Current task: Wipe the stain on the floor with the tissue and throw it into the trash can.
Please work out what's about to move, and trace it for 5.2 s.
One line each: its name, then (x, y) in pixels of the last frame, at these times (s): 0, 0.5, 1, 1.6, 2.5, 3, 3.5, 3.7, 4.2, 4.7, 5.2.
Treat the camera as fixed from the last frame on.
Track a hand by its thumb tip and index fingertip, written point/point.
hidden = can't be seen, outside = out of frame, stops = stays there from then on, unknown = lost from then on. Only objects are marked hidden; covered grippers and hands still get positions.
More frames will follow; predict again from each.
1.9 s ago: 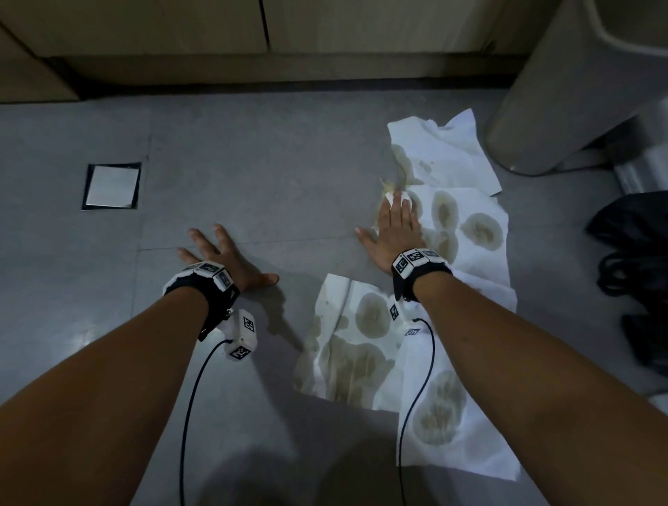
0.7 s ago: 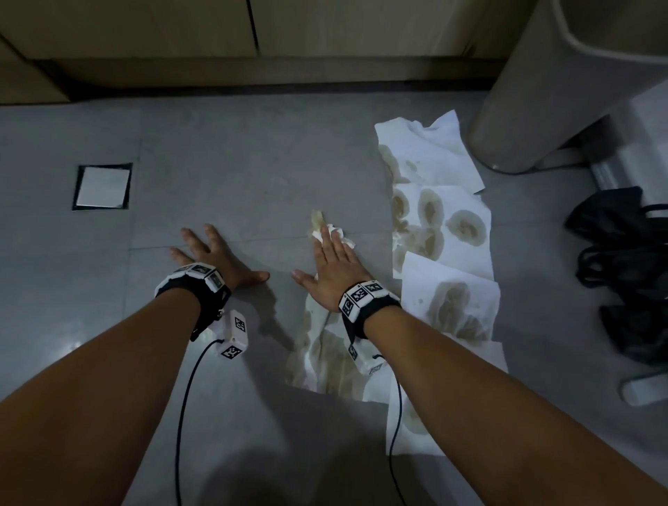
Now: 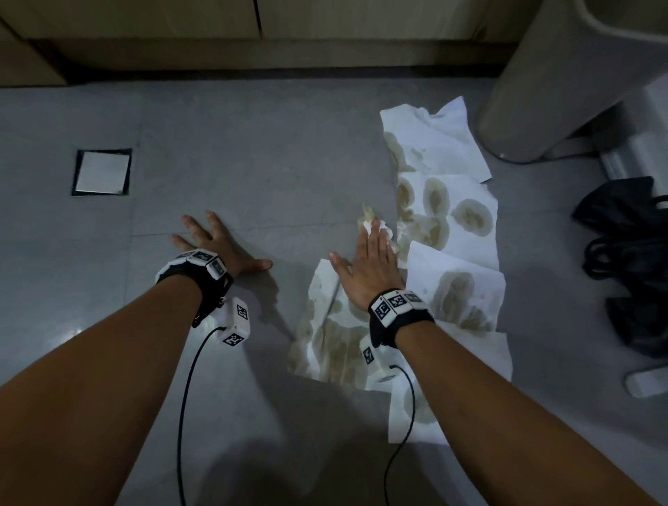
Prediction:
small crumpled stained tissue: (374, 224) (354, 238) (360, 242) (379, 247) (396, 124) outside hidden hidden hidden hidden hidden
heavily stained white tissue: (334, 336) (334, 336) (334, 336) (334, 336) (334, 336) (334, 336) (334, 336) (334, 336) (334, 336) (326, 350) (336, 347)
right hand: (334, 255)/(366, 229) (313, 277)/(344, 244) (318, 278)/(347, 246) (342, 281)/(371, 252) (417, 133)/(401, 110) outside outside (450, 49)/(503, 2) (322, 243)/(334, 238) (322, 294)/(319, 293) (357, 311)/(347, 314)

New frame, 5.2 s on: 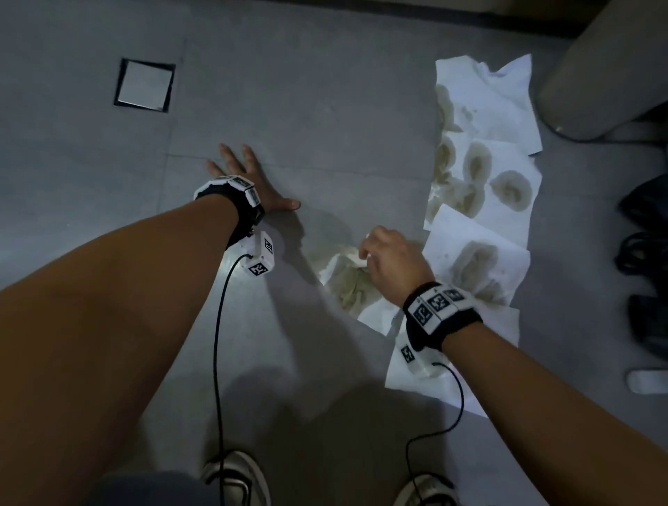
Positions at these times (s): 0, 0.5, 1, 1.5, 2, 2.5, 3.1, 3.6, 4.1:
heavily stained white tissue: (355, 287) (375, 275) (361, 260) (356, 267) (339, 283) (343, 276) (367, 259) (392, 264) (365, 276)
right hand: (377, 261)/(367, 263) (347, 307)/(371, 265) (370, 288)/(349, 260) (333, 306)/(347, 280) (313, 323)/(328, 280) (306, 314)/(331, 274) (341, 285)/(367, 251) (359, 283)/(388, 256) (328, 306)/(361, 269)

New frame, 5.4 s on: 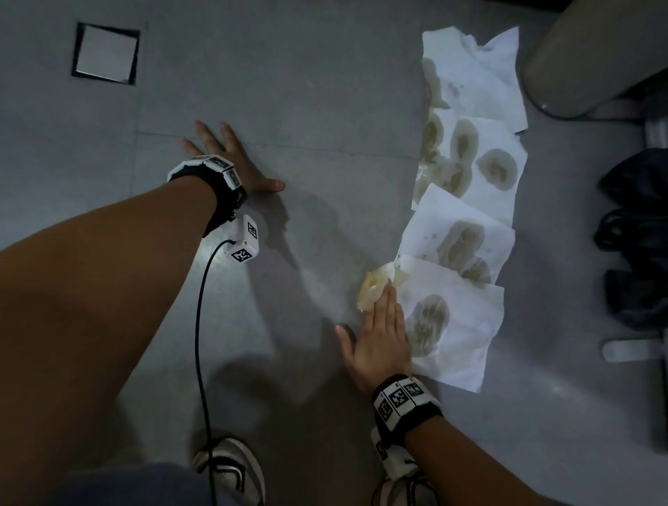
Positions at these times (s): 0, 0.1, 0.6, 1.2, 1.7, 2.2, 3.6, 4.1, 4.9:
heavily stained white tissue: (376, 286) (369, 284) (375, 288) (342, 273) (310, 250) (411, 52) hidden hidden hidden
lightly stained white tissue: (473, 77) (473, 77) (473, 77) (473, 77) (473, 77) (473, 77) (473, 77) (473, 77) (404, 103)
left hand: (286, 187)/(222, 126) (287, 188)/(222, 125) (285, 188)/(224, 126) (285, 187)/(222, 125) (284, 186)/(223, 125) (326, 204)/(279, 139) (390, 178)/(341, 112) stops
right hand: (340, 321)/(376, 288) (329, 323)/(361, 285) (344, 326)/(371, 293) (307, 314)/(336, 276) (294, 290)/(310, 255) (429, 56)/(418, 41) (512, 51)/(509, 62) (504, 105)/(505, 102) (420, 94)/(427, 80)

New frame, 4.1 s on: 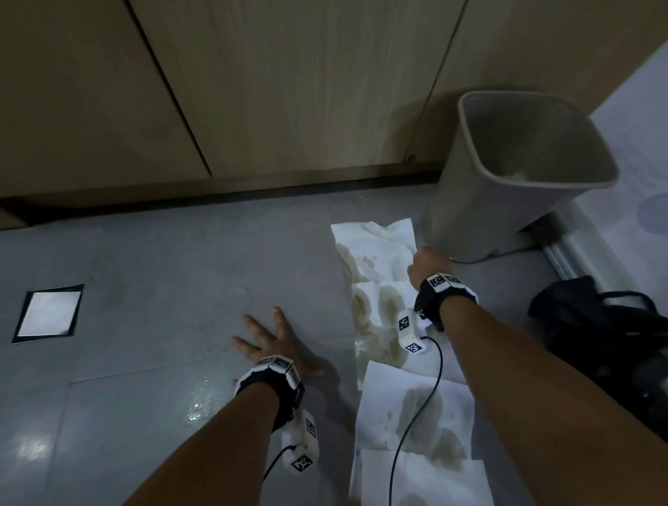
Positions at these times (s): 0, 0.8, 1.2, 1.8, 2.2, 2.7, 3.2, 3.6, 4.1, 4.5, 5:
lightly stained white tissue: (376, 250) (329, 284) (374, 255) (378, 271) (364, 242) (358, 235) (375, 230) (367, 229) (409, 246) (371, 256) (359, 260)
left hand: (325, 369)/(273, 309) (328, 368)/(273, 308) (327, 372)/(275, 308) (328, 369)/(275, 308) (328, 370)/(276, 308) (328, 371)/(275, 309) (327, 369)/(275, 308) (328, 369)/(274, 308) (327, 368)/(274, 308) (327, 369)/(271, 309) (167, 418)/(97, 401)
right hand: (415, 268)/(417, 263) (339, 278)/(343, 262) (379, 271)/(374, 243) (343, 302)/(366, 277) (334, 272)/(353, 246) (322, 269)/(345, 242) (346, 253)/(368, 232) (331, 252)/(357, 233) (371, 265)/(406, 251) (336, 286)/(367, 262) (316, 292)/(352, 266)

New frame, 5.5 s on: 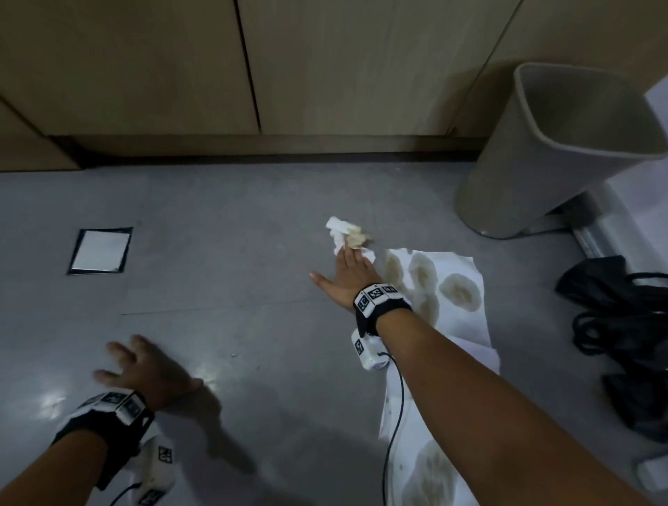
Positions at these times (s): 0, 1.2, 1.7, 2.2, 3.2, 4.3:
lightly stained white tissue: (350, 239) (234, 274) (272, 234) (328, 244) (343, 304) (227, 345)
left hand: (204, 383)/(133, 348) (209, 371)/(129, 338) (207, 375)/(131, 338) (205, 377)/(131, 337) (200, 378)/(138, 350) (177, 382)/(105, 359)
right hand: (313, 272)/(342, 248) (196, 334)/(230, 289) (246, 279)/(269, 247) (289, 278)/(320, 251) (299, 350)/(330, 312) (198, 416)/(223, 357)

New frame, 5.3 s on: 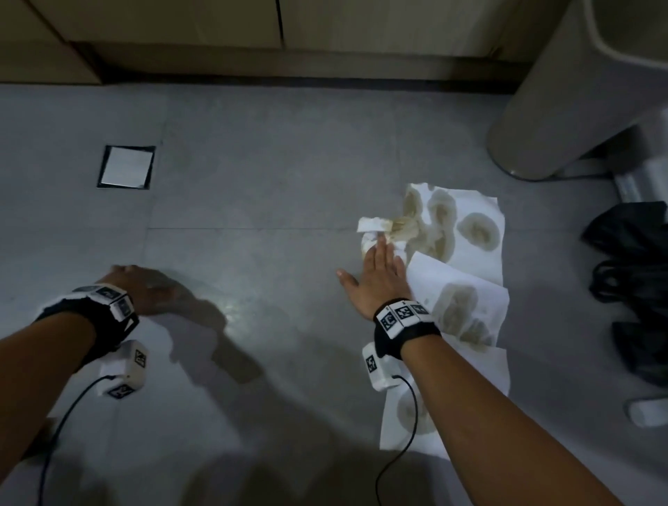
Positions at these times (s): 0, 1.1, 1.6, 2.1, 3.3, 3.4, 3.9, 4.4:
lightly stained white tissue: (384, 234) (250, 286) (249, 277) (395, 122) (620, 57) stops
white tissue with oval stains: (454, 226) (454, 226) (454, 226) (454, 226) (454, 226) (454, 226) (448, 211) (425, 208)
left hand: (171, 272)/(154, 268) (181, 335)/(97, 330) (180, 338)/(94, 329) unknown
right hand: (341, 270)/(374, 245) (209, 342)/(233, 297) (263, 288)/(246, 279) (415, 99)/(399, 104) (470, 246)/(488, 245) (467, 258)/(489, 256) (467, 225)/(461, 218) (424, 234)/(410, 209)

